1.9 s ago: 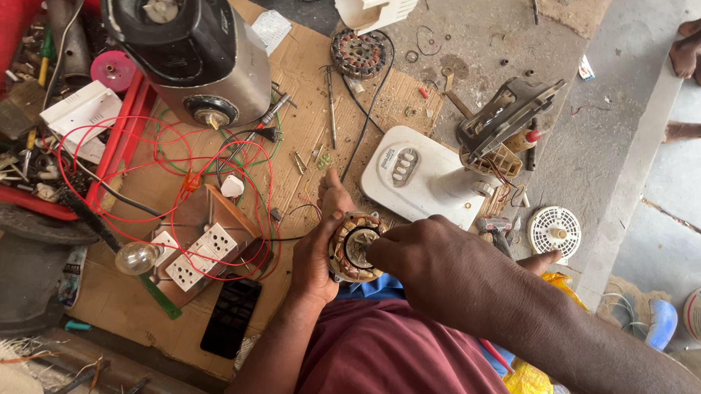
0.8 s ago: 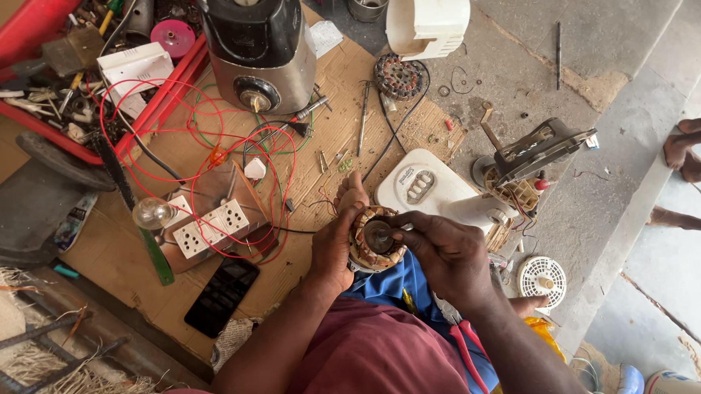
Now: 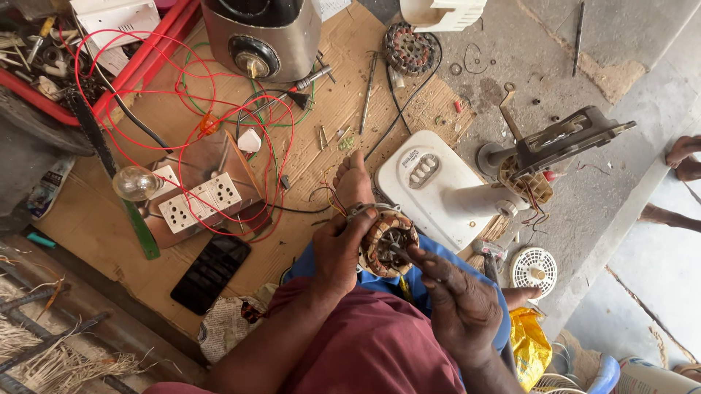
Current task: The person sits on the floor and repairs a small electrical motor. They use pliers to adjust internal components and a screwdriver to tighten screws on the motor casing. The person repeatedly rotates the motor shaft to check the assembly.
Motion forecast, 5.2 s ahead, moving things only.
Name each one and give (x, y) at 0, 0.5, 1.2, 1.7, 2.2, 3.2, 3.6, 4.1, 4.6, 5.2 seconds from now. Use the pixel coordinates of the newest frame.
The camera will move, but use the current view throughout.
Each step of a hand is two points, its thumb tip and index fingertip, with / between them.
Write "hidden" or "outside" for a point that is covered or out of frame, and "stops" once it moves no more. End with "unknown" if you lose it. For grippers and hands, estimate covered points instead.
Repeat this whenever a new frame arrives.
fan motor with copper windings and shaft: (389, 243) (394, 247) (388, 241) (377, 225) (384, 224) (391, 227) (392, 216) (391, 212) (390, 208) (385, 217)
red-handled pliers: (491, 358) (491, 358) (491, 358) (447, 318) (479, 314) (471, 295) (473, 317) stops
left hand: (367, 212)/(373, 216) (378, 222)/(378, 208) (363, 196)/(394, 203) (362, 192)/(385, 197) (374, 192)/(387, 193) (374, 190)/(397, 195) (373, 177)/(390, 183) (375, 177)/(391, 180) (370, 170)/(393, 173) (372, 176)/(388, 178)
right hand: (429, 278)/(427, 262) (427, 317)/(434, 294) (411, 245)/(417, 231) (442, 301)/(454, 284) (478, 304)/(469, 290) (472, 324)/(475, 267) (484, 323)/(489, 290) (428, 175)/(417, 157) (424, 167)/(440, 142) (400, 184)/(411, 178)

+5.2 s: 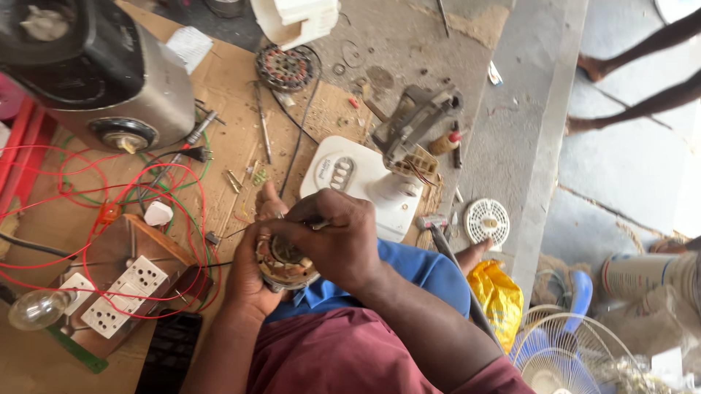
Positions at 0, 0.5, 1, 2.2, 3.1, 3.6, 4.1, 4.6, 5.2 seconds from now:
fan motor with copper windings and shaft: (286, 255) (294, 253) (306, 250) (312, 254) (316, 253) (316, 256) (316, 256) (320, 254) (311, 251)
left hand: (265, 216)/(285, 210) (265, 217)/(281, 207) (280, 220)/(299, 222) (286, 228)/(303, 231) (295, 228)/(305, 230) (298, 227)/(308, 233) (296, 227)/(306, 233) (287, 229)/(300, 231) (274, 227)/(291, 227)
right hand: (272, 227)/(285, 214) (294, 228)/(291, 217) (317, 220)/(361, 244) (335, 246)/(371, 257) (346, 251)/(349, 252) (334, 266)/(327, 240) (345, 259)/(340, 234) (465, 207)/(465, 193) (402, 204)/(411, 199)

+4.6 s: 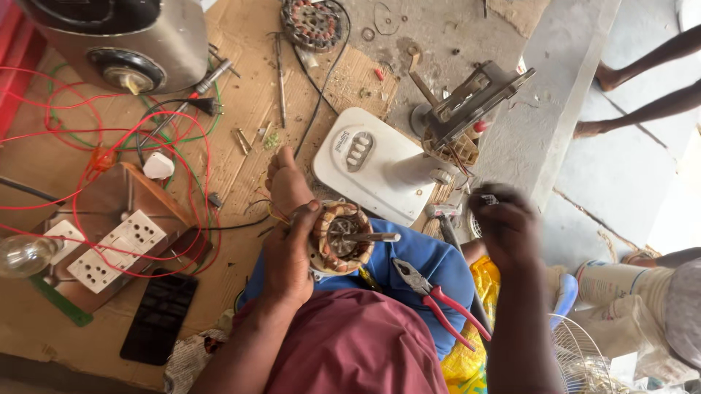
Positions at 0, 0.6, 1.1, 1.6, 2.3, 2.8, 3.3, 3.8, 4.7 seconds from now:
left hand: (310, 207)/(321, 210) (294, 202)/(310, 204) (306, 199)/(318, 203) (311, 204)/(318, 205) (306, 201)/(324, 202) (307, 198)/(320, 199) stops
right hand: (492, 208)/(494, 193) (414, 195)/(424, 190) (456, 227)/(445, 207) (403, 235)/(396, 215) (421, 221)/(403, 188) (430, 201)/(408, 188) (405, 221)/(399, 205) (395, 233)/(388, 209) (360, 237)/(347, 219)

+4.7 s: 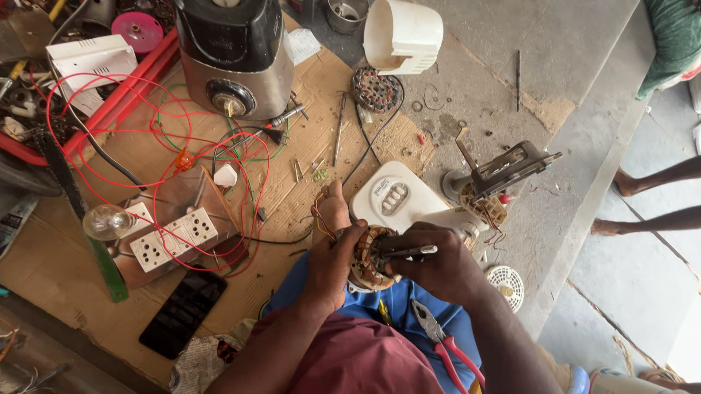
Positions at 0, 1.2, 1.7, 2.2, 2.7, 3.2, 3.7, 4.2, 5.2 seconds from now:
fan motor with copper windings and shaft: (373, 259) (487, 341) (514, 340) (544, 301) (529, 290) (523, 293) (533, 287) (523, 270) (525, 263)
grey metal motor casing bracket: (512, 169) (512, 169) (512, 169) (512, 169) (510, 184) (508, 192) (511, 194) (513, 195) (514, 202)
left hand: (358, 227)/(367, 236) (460, 281)/(500, 313) (476, 288)/(508, 350) (477, 229)/(482, 174) (520, 176)/(510, 155) (514, 181)/(501, 159) (518, 186)/(505, 164) (521, 182)/(499, 158) (523, 190)/(505, 167)
right hand: (395, 270)/(388, 251) outside/(528, 287) (552, 385)/(536, 289) (585, 324)/(531, 254) (578, 307)/(520, 245) (566, 311)/(516, 250) (572, 300)/(523, 242) (558, 278)/(517, 231) (559, 268)/(522, 218)

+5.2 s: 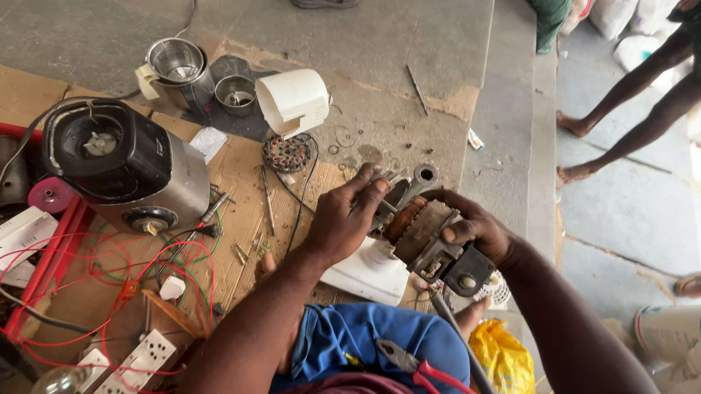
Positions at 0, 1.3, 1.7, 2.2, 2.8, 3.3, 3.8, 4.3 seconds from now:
fan motor with copper windings and shaft: (433, 241) (408, 212) (408, 216) (401, 210) stops
grey metal motor casing bracket: (398, 193) (382, 185) (383, 188) (377, 184) (369, 185) (371, 190) (370, 195) (369, 196)
left hand: (385, 184)/(376, 168) (422, 244)/(366, 165) (391, 195)/(366, 166) (375, 182)/(367, 170) (366, 178)/(361, 215) (368, 174)/(380, 170) (297, 221)/(300, 215) (320, 214)/(298, 198)
right hand: (450, 234)/(420, 201) (427, 284)/(438, 195) (409, 257)/(432, 188) (403, 254)/(424, 184) (404, 253)/(424, 184) stops

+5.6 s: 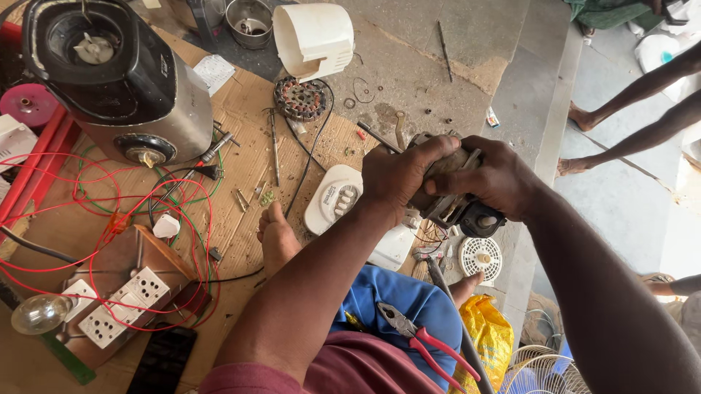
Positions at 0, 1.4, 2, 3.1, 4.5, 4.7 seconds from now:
fan motor with copper windings and shaft: (451, 188) (447, 183) (445, 178) (448, 188) (441, 202) (446, 193)
grey metal motor casing bracket: (425, 155) (421, 158) (424, 153) (433, 155) (417, 180) (418, 180)
left hand: (447, 144)/(441, 152) (437, 132)/(443, 138) (434, 131)/(427, 164) (478, 206)/(445, 138) (362, 145)/(370, 151) (362, 149)/(365, 155)
right hand: (435, 188)/(441, 166) (439, 230)/(472, 158) (431, 224)/(465, 158) (490, 147)/(427, 143) (468, 147)/(428, 152) (462, 146)/(425, 150)

